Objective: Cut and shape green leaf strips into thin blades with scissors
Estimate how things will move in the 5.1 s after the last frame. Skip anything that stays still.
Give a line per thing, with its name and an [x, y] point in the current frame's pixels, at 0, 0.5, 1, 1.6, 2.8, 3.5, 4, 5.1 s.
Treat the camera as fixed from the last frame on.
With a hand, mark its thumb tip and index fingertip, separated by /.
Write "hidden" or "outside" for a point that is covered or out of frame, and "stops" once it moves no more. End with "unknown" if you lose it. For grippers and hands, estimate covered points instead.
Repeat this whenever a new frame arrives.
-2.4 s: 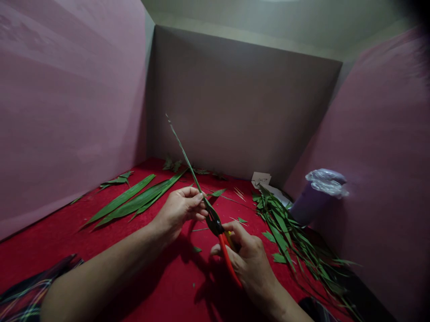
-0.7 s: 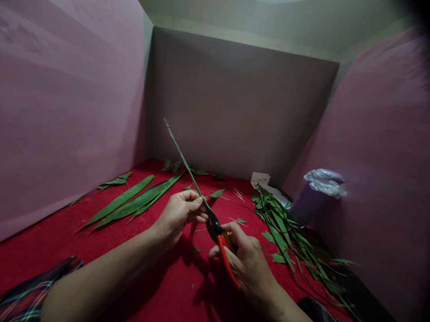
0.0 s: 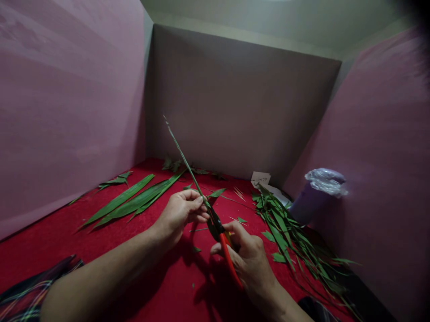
red and yellow handled scissors: [223, 237] [229, 232] [238, 227] [241, 226] [223, 234] stops
long green leaf with thin strip: [202, 195] [202, 195] [203, 196] [208, 202] [205, 196] [202, 194] [203, 196] [202, 192]
left hand: [204, 199]/[204, 203] [205, 196]/[203, 202] [204, 196]/[203, 201] [214, 207]/[208, 209] [209, 200]/[205, 199] [206, 196]/[201, 194] [206, 200]/[203, 198] [204, 194]/[202, 197]
right hand: [218, 241]/[219, 237] [222, 236]/[226, 226] [226, 229]/[234, 219] [232, 226]/[237, 218] [215, 240]/[219, 232] stops

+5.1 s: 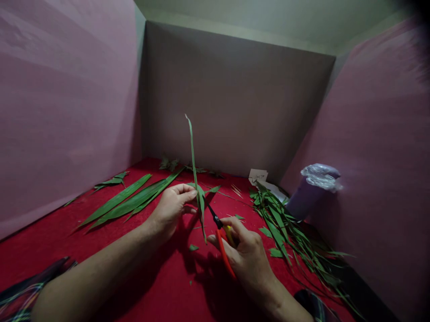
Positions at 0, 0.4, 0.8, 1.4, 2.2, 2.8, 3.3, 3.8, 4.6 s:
long green leaf with thin strip: [198, 191] [198, 191] [200, 194] [201, 194] [208, 198] stops
left hand: [200, 192]/[198, 195] [201, 193]/[197, 196] [204, 202]/[199, 195] [204, 196]/[201, 196] [211, 209]/[207, 208] [209, 208]/[204, 206] stops
right hand: [212, 238]/[218, 230] [211, 243]/[215, 230] [210, 248]/[214, 237] [209, 242]/[217, 230] [213, 237]/[218, 228] stops

